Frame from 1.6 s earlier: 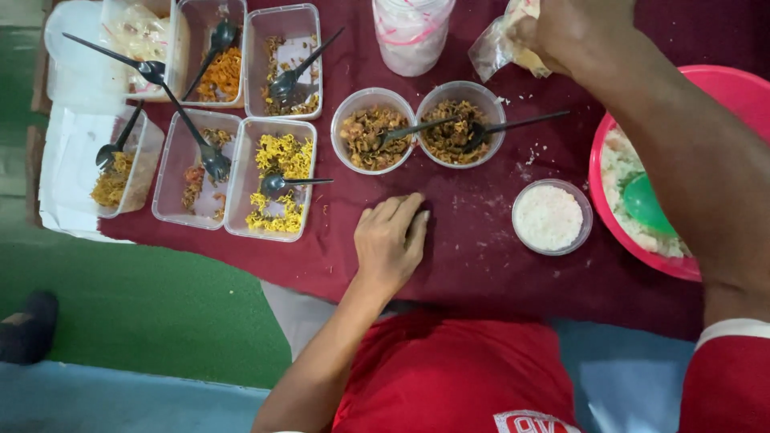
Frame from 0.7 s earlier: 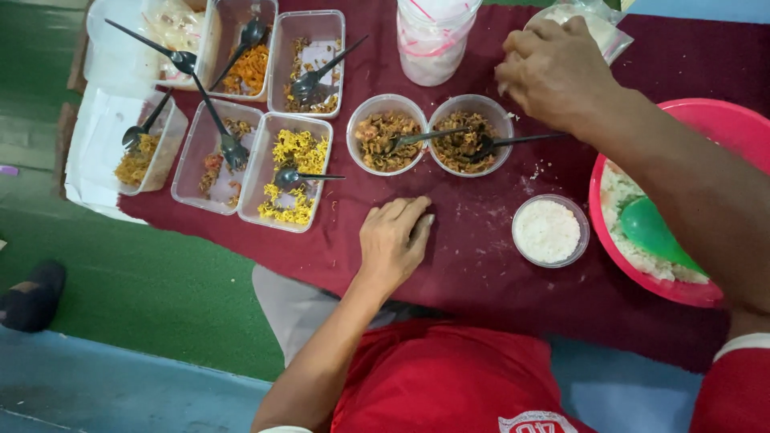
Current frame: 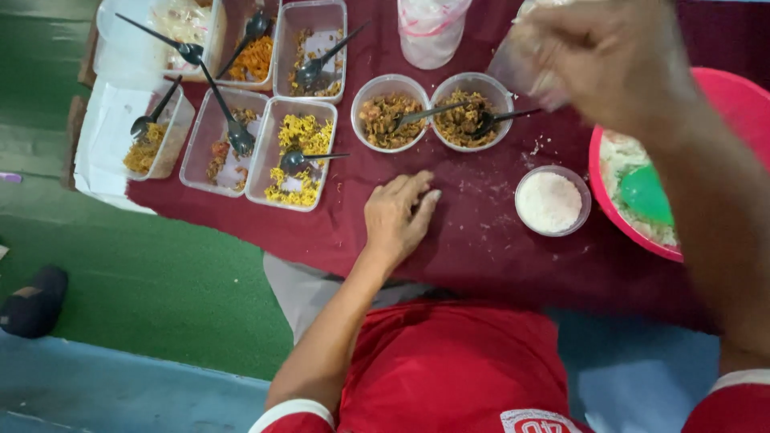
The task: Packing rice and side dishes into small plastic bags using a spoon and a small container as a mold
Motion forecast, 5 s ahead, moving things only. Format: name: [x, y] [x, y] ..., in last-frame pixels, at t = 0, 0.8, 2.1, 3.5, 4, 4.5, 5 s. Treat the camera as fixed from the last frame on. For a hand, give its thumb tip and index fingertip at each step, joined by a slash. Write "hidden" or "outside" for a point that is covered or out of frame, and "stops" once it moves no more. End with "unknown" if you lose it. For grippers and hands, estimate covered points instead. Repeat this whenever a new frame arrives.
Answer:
small clear plastic bag: [525, 70] [435, 210] [438, 218] [447, 201] [440, 193] [437, 181] [442, 180]
left hand: [435, 194]/[431, 177] [414, 192]/[422, 186] [428, 207]/[430, 205] [471, 227]/[448, 177] [476, 209]/[455, 190] [475, 198]/[454, 168] [477, 201]/[459, 176]
right hand: [523, 46]/[514, 32] [440, 201]/[437, 167] [440, 202]/[433, 186] [449, 216]/[453, 203] [458, 198]/[449, 200] [446, 196]/[447, 207] [449, 194]/[447, 203]

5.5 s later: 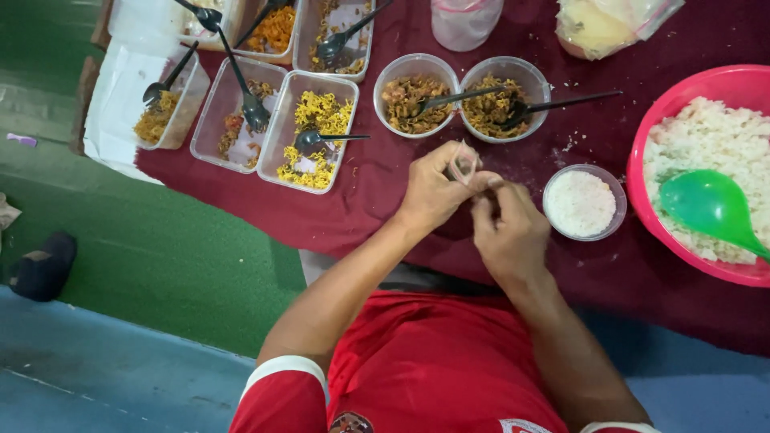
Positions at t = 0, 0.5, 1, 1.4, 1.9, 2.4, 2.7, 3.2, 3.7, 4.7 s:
black plastic spork: [553, 105] [553, 105] [553, 105] [553, 105] [553, 105] [553, 105] [553, 105] [546, 107] [548, 107] [563, 122]
left hand: [497, 177]/[478, 164] [483, 179]/[474, 166] [477, 175]/[475, 161] [492, 187]/[472, 180] [484, 184]/[472, 170] [498, 185]/[465, 179] [497, 183]/[465, 175] [492, 179]/[465, 175] stops
right hand: [486, 192]/[487, 186] [452, 182]/[472, 163] [445, 189]/[455, 177] [463, 198]/[463, 167] [462, 196]/[460, 170] [515, 144]/[536, 127] [570, 87]/[611, 72] [544, 100]/[554, 93] [553, 92]/[549, 97] [580, 109]/[575, 114]

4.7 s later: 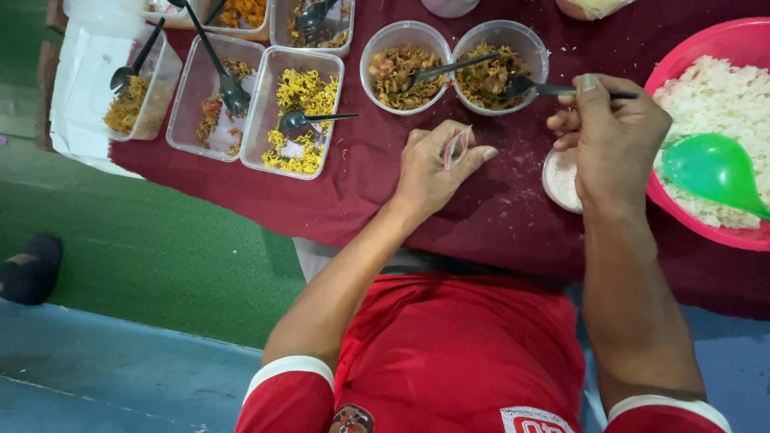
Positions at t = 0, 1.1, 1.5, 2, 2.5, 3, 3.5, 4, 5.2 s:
black plastic spork: [565, 90] [588, 110] [584, 101] [548, 90] [547, 96] stops
left hand: [492, 149]/[467, 155] [494, 156]/[451, 163] [494, 157]/[463, 147] [492, 154]/[462, 144] [491, 154]/[462, 143] [468, 155]/[465, 146] [476, 155]/[474, 127] [470, 163]/[466, 142] [471, 155]/[465, 137]
right hand: [584, 76]/[578, 81] [614, 97]/[600, 104] [609, 86]/[595, 92] [562, 78]/[566, 75] [593, 105]/[643, 66] [450, 171]/[458, 136] [448, 166]/[451, 160] [453, 164]/[457, 142] [451, 167]/[458, 144]

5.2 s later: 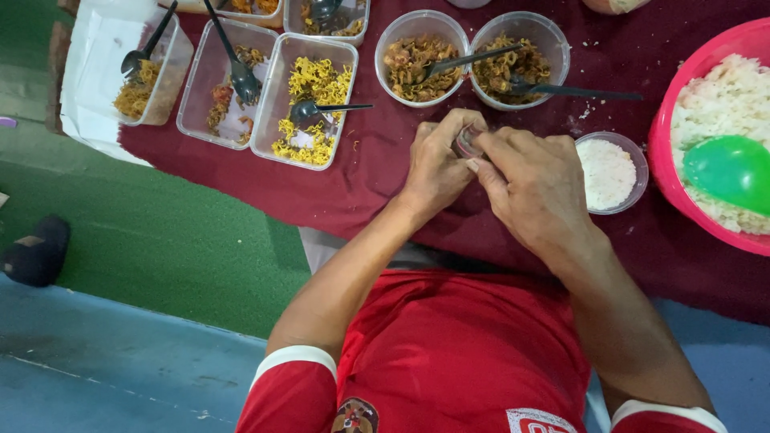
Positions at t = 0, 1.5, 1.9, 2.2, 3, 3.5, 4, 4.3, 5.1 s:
black plastic spork: [571, 91] [557, 113] [544, 115] [540, 115] [579, 127] [551, 158] [552, 159] [545, 151] [515, 137]
right hand: [468, 161]/[476, 137] [555, 117]/[557, 102] [557, 118]/[549, 114] [548, 125]/[549, 113] [604, 135]/[599, 128] [571, 160]/[565, 149] [565, 161]/[558, 152] [549, 154]/[542, 141] [518, 138]/[511, 129]

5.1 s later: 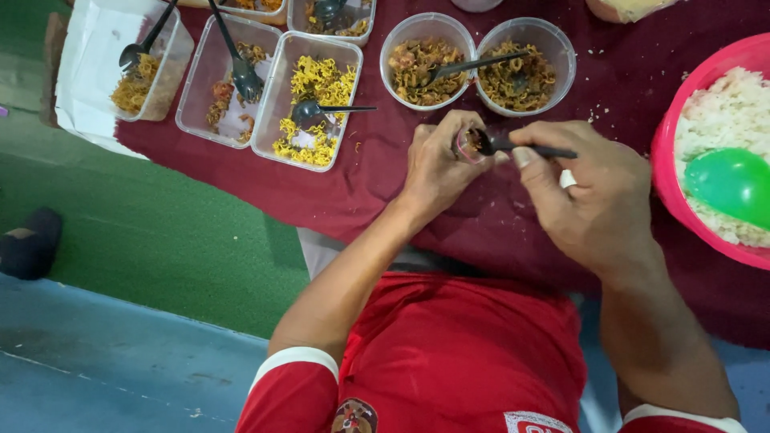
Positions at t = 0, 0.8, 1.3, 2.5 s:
black plastic spork: [522, 147] [527, 145] [520, 152] [577, 61]
right hand: [524, 147]/[518, 137] [534, 145]/[530, 136] [529, 148]/[521, 143] [586, 61]/[580, 46]

